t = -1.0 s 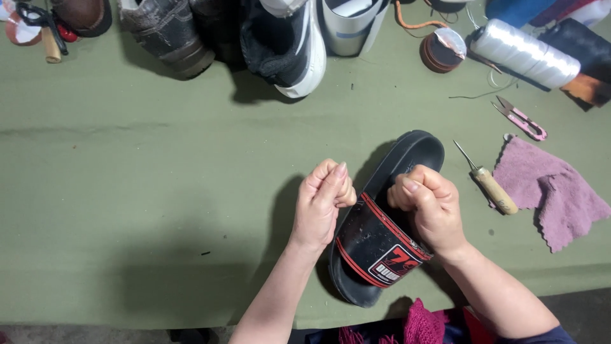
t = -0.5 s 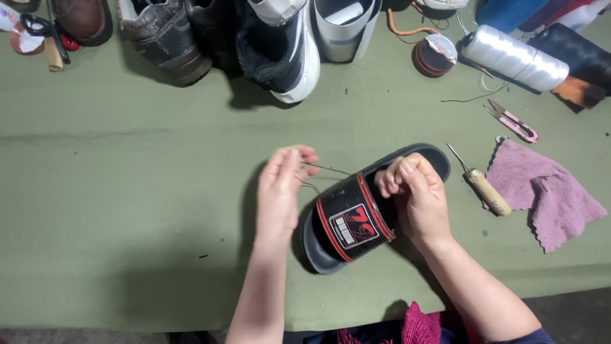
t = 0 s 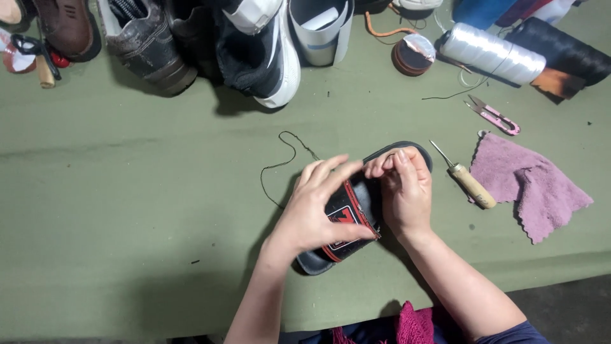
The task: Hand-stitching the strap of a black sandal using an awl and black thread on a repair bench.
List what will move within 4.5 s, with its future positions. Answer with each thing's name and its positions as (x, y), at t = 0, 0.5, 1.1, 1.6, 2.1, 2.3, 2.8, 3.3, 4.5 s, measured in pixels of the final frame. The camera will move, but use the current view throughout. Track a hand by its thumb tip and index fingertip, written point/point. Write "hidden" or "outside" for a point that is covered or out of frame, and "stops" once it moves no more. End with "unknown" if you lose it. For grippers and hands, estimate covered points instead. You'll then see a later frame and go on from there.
black slide sandal with red-trimmed strap: (363, 206) (359, 201) (378, 221) (386, 226) (392, 234) (389, 228) (382, 225) (384, 213) (386, 223)
black stitching thread: (289, 149) (292, 151) (289, 148) (292, 159) (351, 211) (341, 194) (324, 174) stops
wooden-handled awl: (468, 181) (468, 181) (468, 181) (468, 181) (468, 181) (468, 181) (468, 181) (522, 188) (405, 233)
left hand: (370, 237)/(355, 168) (360, 232)/(338, 183) (346, 204)/(349, 189) (356, 202)/(350, 212) (329, 182)/(316, 206) (317, 167)/(307, 197) (312, 225)/(297, 188) (330, 217)/(338, 194) (330, 216)/(343, 204)
right hand: (399, 153)/(389, 167) (380, 177)/(384, 196) (428, 190)/(431, 204) (441, 180)/(442, 193) (444, 205)/(450, 221) (439, 191)/(446, 207) (496, 185)/(502, 177) (526, 206)/(518, 186) (416, 247)/(413, 226)

